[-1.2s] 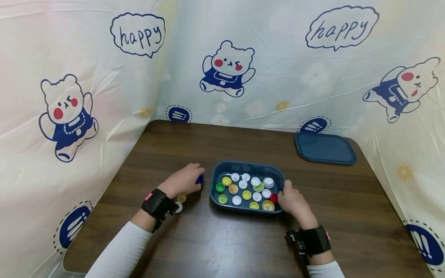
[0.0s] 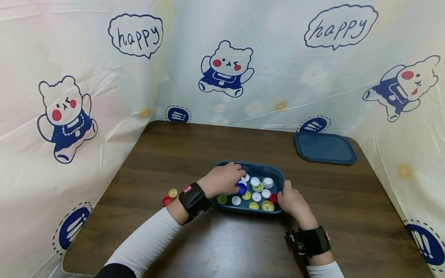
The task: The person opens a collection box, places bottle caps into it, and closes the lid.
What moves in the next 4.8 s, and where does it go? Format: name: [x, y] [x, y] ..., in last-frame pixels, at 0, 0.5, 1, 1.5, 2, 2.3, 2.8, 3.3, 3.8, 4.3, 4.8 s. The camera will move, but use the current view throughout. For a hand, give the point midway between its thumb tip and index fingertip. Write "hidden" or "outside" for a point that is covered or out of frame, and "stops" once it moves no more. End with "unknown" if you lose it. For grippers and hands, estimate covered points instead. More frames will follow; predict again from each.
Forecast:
gold bottle cap: [173, 193] [173, 193] [173, 193] [173, 193] [172, 193] [173, 193] [173, 190] [193, 178] [224, 181] [230, 198] [230, 198]
left hand: [236, 184] [219, 178] [190, 175] [171, 188] [169, 196] [169, 196] [168, 194] [190, 183] [219, 184] [221, 186] [201, 182]

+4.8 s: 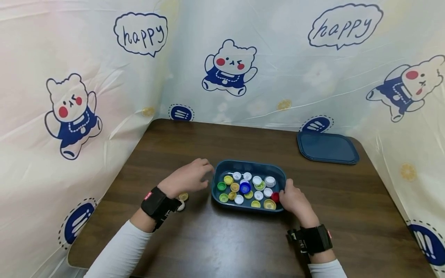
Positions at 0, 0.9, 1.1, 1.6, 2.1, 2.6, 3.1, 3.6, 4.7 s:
gold bottle cap: [184, 197] [185, 195] [185, 195] [187, 193] [205, 178] [217, 182] [229, 186] [228, 190] [228, 190]
left hand: [204, 179] [183, 195] [182, 197] [184, 196] [203, 182] [218, 181] [226, 183] [215, 179] [173, 204]

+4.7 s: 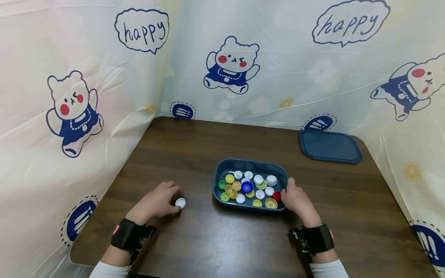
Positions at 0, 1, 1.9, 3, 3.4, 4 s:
white bottle cap: [180, 203] [186, 195] [232, 174] [237, 175] stops
red bottle cap: [167, 199] [167, 199] [167, 199] [170, 202] [172, 203] [197, 184]
left hand: [174, 202] [181, 199] [228, 177] [186, 190] [171, 205] [194, 188]

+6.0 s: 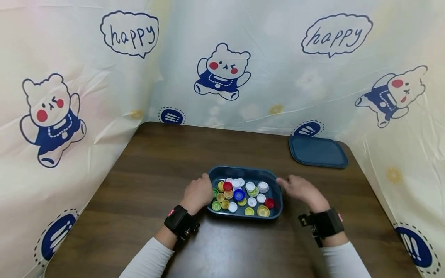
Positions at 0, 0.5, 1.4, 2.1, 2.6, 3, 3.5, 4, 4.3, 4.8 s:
blue plastic box lid: [318, 152] [318, 153] [324, 151] [305, 131] [274, 145] [254, 161] [245, 189] [243, 191] stops
left hand: [202, 186] [202, 186] [201, 187] [201, 186] [212, 150] [210, 147] [205, 175] [205, 181] stops
right hand: [277, 180] [292, 153] [300, 149] [329, 127] [306, 139] [288, 151] [273, 179] [272, 183] stops

